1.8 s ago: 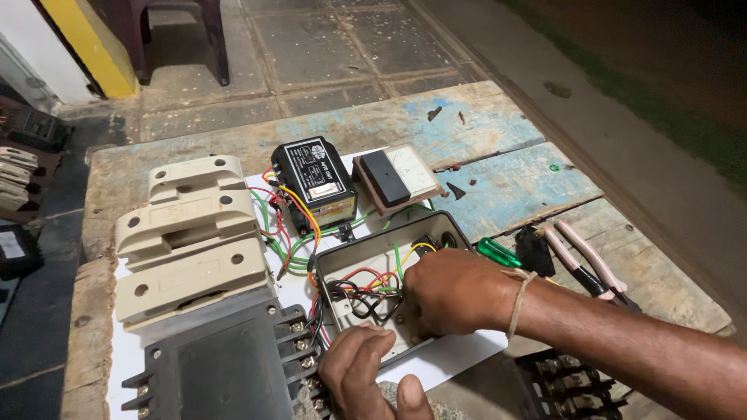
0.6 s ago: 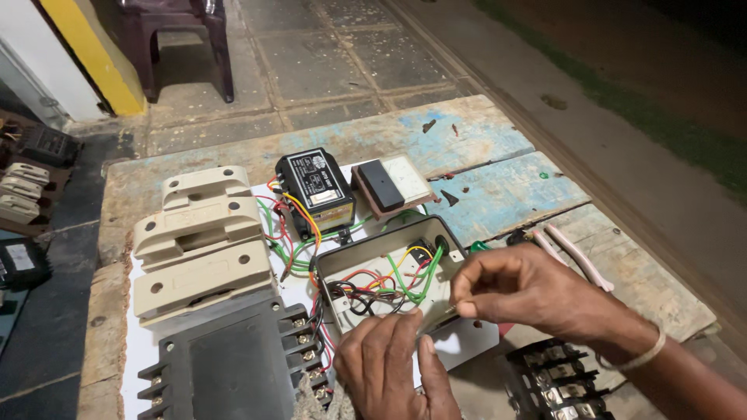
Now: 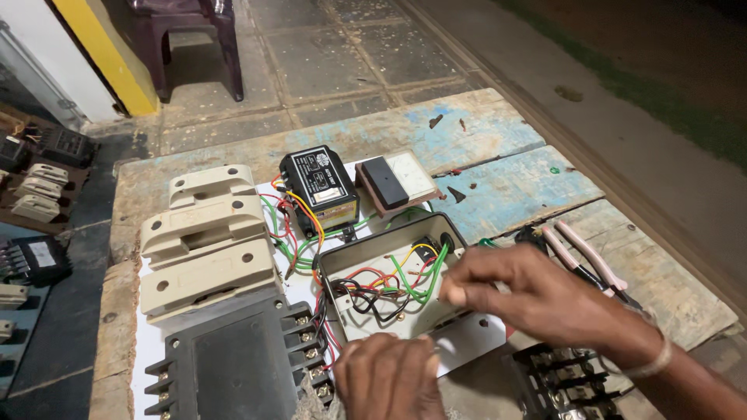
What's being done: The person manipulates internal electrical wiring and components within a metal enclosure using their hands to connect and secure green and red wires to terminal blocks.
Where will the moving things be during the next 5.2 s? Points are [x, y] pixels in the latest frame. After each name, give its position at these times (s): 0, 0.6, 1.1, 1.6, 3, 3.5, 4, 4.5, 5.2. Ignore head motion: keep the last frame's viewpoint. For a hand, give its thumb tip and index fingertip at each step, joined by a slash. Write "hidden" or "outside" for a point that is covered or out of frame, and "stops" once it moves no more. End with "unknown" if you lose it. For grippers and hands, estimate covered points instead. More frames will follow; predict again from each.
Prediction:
small brass screw: hidden [412, 281] hidden hidden hidden hidden hidden hidden [586, 414]
left hand: [435, 358]/[420, 340] [404, 355]/[393, 341] [410, 355]/[400, 341] [413, 352]/[401, 338] [413, 350]/[403, 337] [417, 352]/[406, 338] [479, 369]/[469, 356] [558, 418]/[554, 412] outside
right hand: [455, 298]/[447, 307] [426, 277]/[416, 270] [414, 297]/[414, 265] [412, 292]/[420, 274] [415, 295]/[414, 288] [412, 299]/[408, 290] [572, 337]/[572, 334] [623, 407]/[615, 397] outside/[603, 416]

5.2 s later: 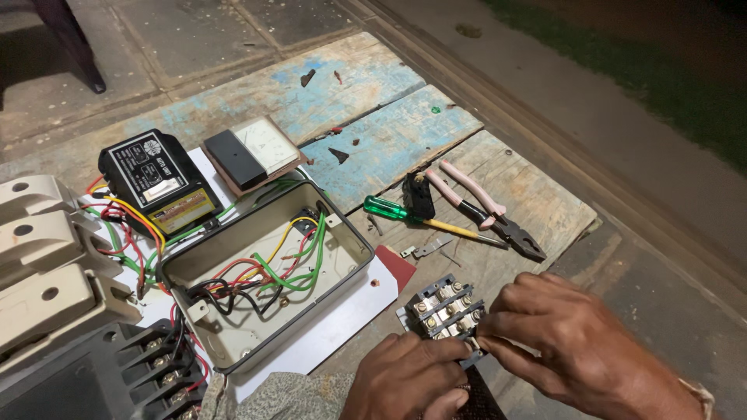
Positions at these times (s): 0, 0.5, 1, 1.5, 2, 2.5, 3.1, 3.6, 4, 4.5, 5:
left hand: [463, 402]/[453, 387] [467, 394]/[451, 388] [467, 389]/[451, 388] [459, 384]/[451, 389] [458, 387]/[452, 386] [459, 385]/[453, 389] [458, 388]/[455, 384] [456, 380]/[455, 379] [457, 371]/[447, 362] [467, 382]/[458, 368] [470, 382]/[464, 370]
right hand: [491, 351]/[490, 338] [493, 351]/[483, 337] [494, 354]/[480, 330] [497, 356]/[482, 336] [498, 359]/[482, 334] [501, 358]/[486, 334] [503, 359]/[490, 335] [500, 360]/[493, 337] [511, 372]/[509, 369] [477, 388]/[480, 370] [487, 383]/[477, 368]

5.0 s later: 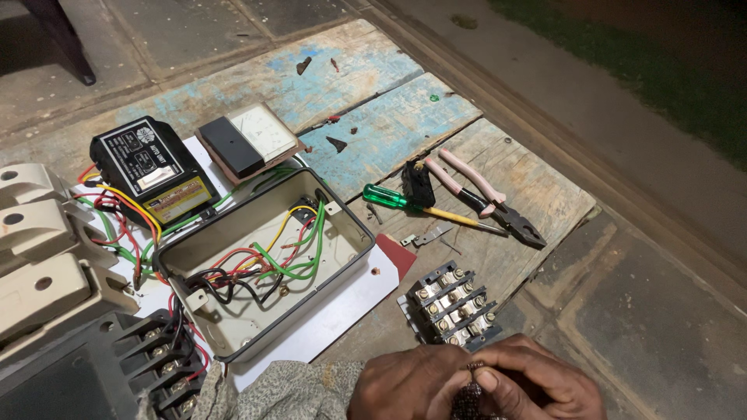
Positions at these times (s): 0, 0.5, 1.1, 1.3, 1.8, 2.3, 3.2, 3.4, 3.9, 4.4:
small brass screw: [475, 365] [471, 364] [470, 365] [473, 366] [475, 372] [480, 352] [488, 319] [486, 321] [481, 325] [481, 326]
left hand: [469, 371]/[463, 359] [465, 369]/[462, 362] [465, 365]/[463, 360] [468, 371]/[463, 356] [474, 377]/[466, 373] [481, 391]/[471, 371] [468, 375]/[463, 340] [467, 375]/[462, 337] [467, 378]/[464, 336] [470, 380]/[467, 336]
right hand: [485, 372]/[475, 357] [487, 373]/[482, 354] [491, 373]/[484, 362] [489, 377]/[482, 358] [485, 377]/[484, 364] [494, 381]/[485, 364] [504, 334]/[495, 312] [501, 336]/[490, 315] [497, 340]/[488, 316] [495, 340]/[486, 319]

